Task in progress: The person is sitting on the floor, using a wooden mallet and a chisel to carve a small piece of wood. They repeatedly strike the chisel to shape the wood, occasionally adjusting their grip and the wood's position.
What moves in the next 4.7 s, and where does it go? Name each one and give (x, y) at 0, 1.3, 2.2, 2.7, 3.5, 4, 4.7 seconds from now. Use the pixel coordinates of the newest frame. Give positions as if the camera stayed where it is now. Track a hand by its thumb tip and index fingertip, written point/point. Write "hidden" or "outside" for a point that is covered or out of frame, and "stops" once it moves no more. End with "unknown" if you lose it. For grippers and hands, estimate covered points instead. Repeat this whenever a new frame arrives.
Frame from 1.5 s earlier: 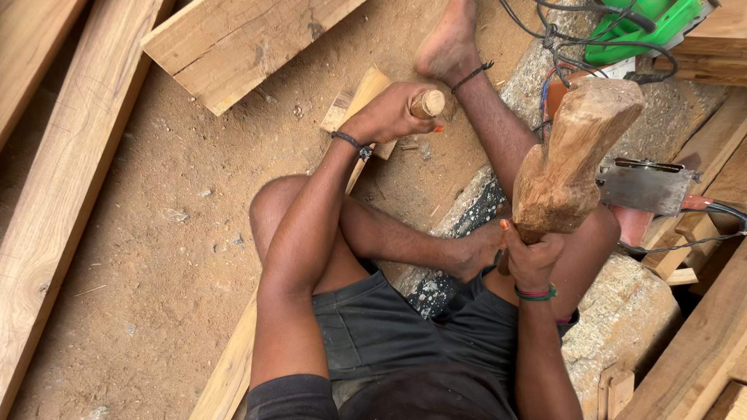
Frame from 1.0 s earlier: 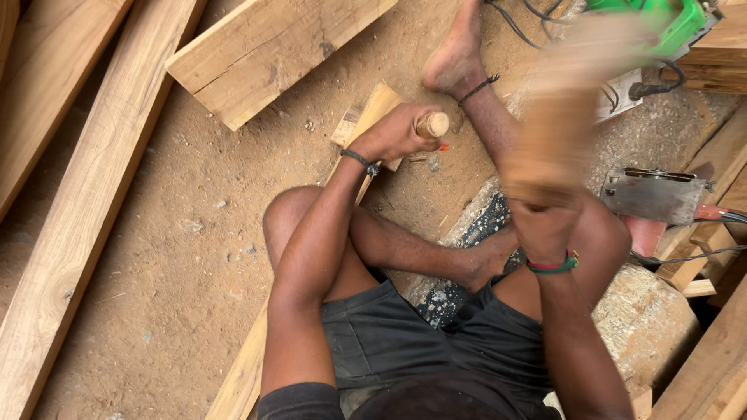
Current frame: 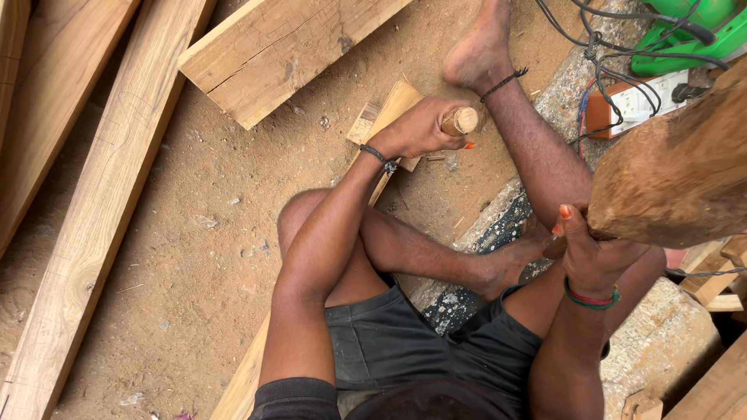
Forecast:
wooden mallet: (671, 175) (479, 153) (577, 219) (654, 237) (657, 233) (585, 201) (542, 206)
wooden-handled chisel: (456, 121) hidden (464, 182) (456, 167) (457, 164) (476, 163) (477, 168)
left hand: (470, 149)/(461, 126) (452, 146)/(459, 111) (489, 195)/(488, 191) (482, 176)/(486, 172) (484, 171)/(488, 167) (486, 172)/(489, 167) (490, 166)/(489, 155)
right hand: (569, 207)/(588, 207) (513, 208)/(537, 201) (517, 257)/(561, 252) (552, 249)/(561, 254) (577, 240)/(586, 244) (516, 237)/(517, 248) (487, 246)/(494, 252)

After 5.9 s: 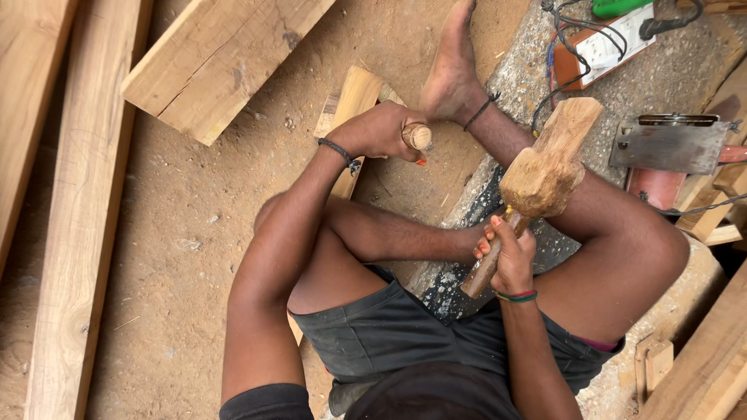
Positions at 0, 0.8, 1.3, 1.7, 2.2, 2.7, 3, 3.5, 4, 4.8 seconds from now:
wooden mallet: (540, 181) (505, 179) (508, 176) (500, 176) (485, 179) (522, 166) (660, 183) (505, 143) (643, 170) (590, 121)
wooden-handled chisel: (413, 136) (412, 107) (417, 125) (415, 113) (424, 120) (419, 121) (418, 123) (410, 123) (410, 116) (403, 117)
left hand: (418, 163)/(416, 140) (437, 129)/(418, 118) (431, 149)/(427, 131) (425, 141)/(425, 124) (431, 147)/(432, 130) (427, 148)/(427, 131) (427, 150)/(427, 134) (416, 149)/(417, 132) (420, 143)/(418, 124) (416, 142)/(409, 127)
right hand: (497, 219)/(498, 223) (468, 227)/(473, 223) (471, 219)/(477, 222) (466, 224)/(472, 226) (456, 228)/(463, 231) (476, 220)/(484, 224) (538, 214)/(550, 218) (481, 204)/(497, 192) (548, 199)/(569, 198) (512, 191)/(541, 182)

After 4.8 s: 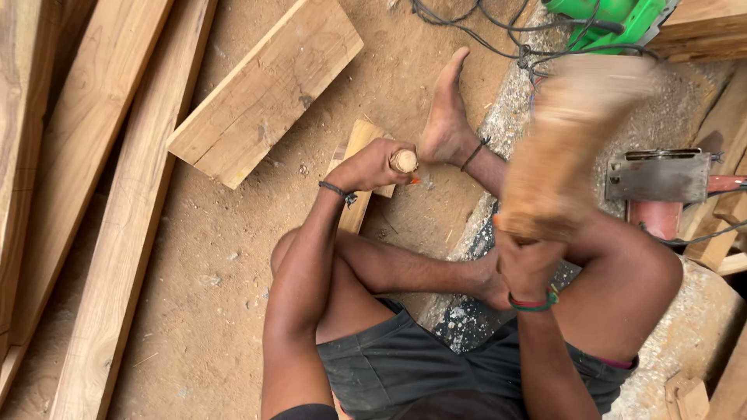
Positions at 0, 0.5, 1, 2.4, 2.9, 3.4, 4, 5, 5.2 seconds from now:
wooden mallet: (563, 157) (490, 169) (452, 166) (562, 178) (450, 164) (534, 156) (432, 179) (425, 189) (425, 189)
wooden-handled chisel: (400, 162) (401, 158) (391, 160) (408, 158) (406, 168) (402, 159) hidden (399, 143) (401, 143)
left hand: (413, 183)/(406, 170) (412, 178)/(413, 164) (409, 178)/(411, 163) (424, 179)/(415, 164) (421, 180)/(423, 141) (418, 179)/(410, 165) (411, 183)/(419, 145) (421, 158)/(410, 154) (420, 158)/(413, 153)
right hand: (500, 223)/(526, 214) (483, 226)/(497, 215) (470, 225)/(488, 210) (493, 241)/(505, 239) (469, 222)/(487, 208) (492, 226)/(500, 216) (457, 227)/(476, 206) (457, 205)/(458, 196) (464, 192)/(464, 186)

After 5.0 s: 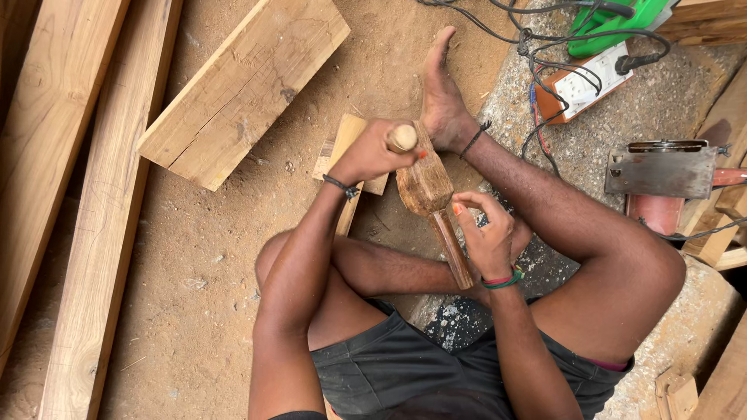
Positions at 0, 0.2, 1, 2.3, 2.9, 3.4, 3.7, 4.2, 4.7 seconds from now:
wooden-handled chisel: (399, 140) (401, 139) (410, 140) (411, 141) (410, 145) (406, 136) (418, 139) (413, 158) (408, 153)
left hand: (422, 156)/(410, 151) (421, 156)/(414, 150) (424, 161)/(419, 144) (423, 162)/(416, 146) (418, 164)/(420, 150) (419, 156)/(423, 126) (421, 161)/(415, 146) (421, 178)/(417, 166) (414, 175)/(417, 159)
right hand: (459, 206)/(461, 197) (466, 194)/(466, 187) (473, 135)/(479, 131) (443, 34)/(436, 25) (369, 90)/(384, 82) (377, 96)/(393, 90) (399, 80)/(409, 80) (434, 61)/(419, 84) (338, 114)/(370, 129)

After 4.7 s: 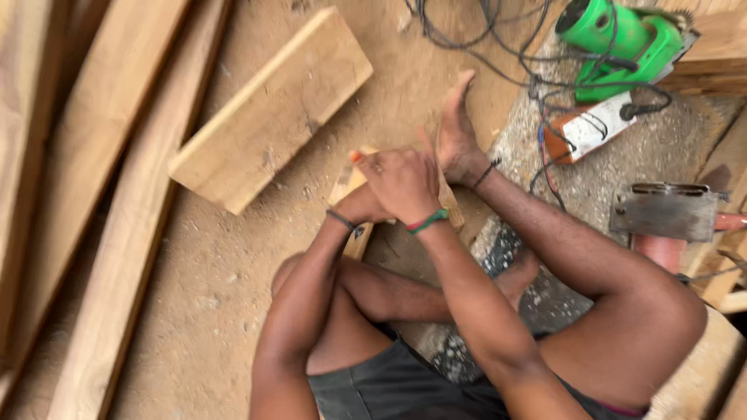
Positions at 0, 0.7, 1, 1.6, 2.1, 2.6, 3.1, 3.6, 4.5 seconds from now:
wooden-handled chisel: (409, 191) (403, 186) (428, 220) (506, 250) (478, 274) (482, 252) (478, 248) (467, 250) (352, 194)
long narrow light wooden plank: (358, 240) (358, 240) (358, 240) outside (265, 397) (269, 385) (265, 394) (270, 380) outside
left hand: (415, 212)/(417, 196) (411, 191)/(407, 183) (455, 210)/(434, 204) (272, 373)/(230, 381) (286, 356)/(254, 340) (277, 356)/(257, 353) (291, 366)/(240, 370) (288, 356)/(260, 357) (376, 210)/(369, 175)
right hand: (349, 159)/(376, 171) (415, 157)/(396, 160) (431, 230)/(455, 201) (477, 267)/(472, 269) (457, 298)/(453, 299) (459, 273)/(452, 275) (456, 266)/(449, 270) (448, 267)/(446, 265) (352, 212)/(344, 197)

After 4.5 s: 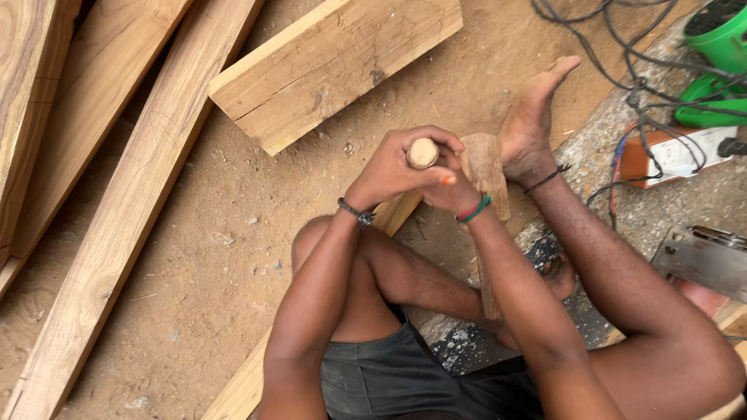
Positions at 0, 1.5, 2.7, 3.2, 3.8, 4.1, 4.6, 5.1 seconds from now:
wooden-handled chisel: (423, 155) (438, 146) (450, 151) hidden hidden hidden hidden hidden
left hand: (455, 182)/(456, 139) (472, 161)/(457, 151) (480, 170)/(463, 159) (466, 171)/(458, 154) (472, 166)/(463, 144) (472, 163)/(464, 137) (475, 172)/(473, 142) (480, 188)/(475, 168)
right hand: (410, 174)/(407, 155) (456, 169)/(447, 157) (483, 104)/(461, 74) (407, 119)/(433, 138) (420, 123)/(425, 115) (412, 127)/(420, 111) (389, 116)/(424, 124) (401, 140)/(432, 151)

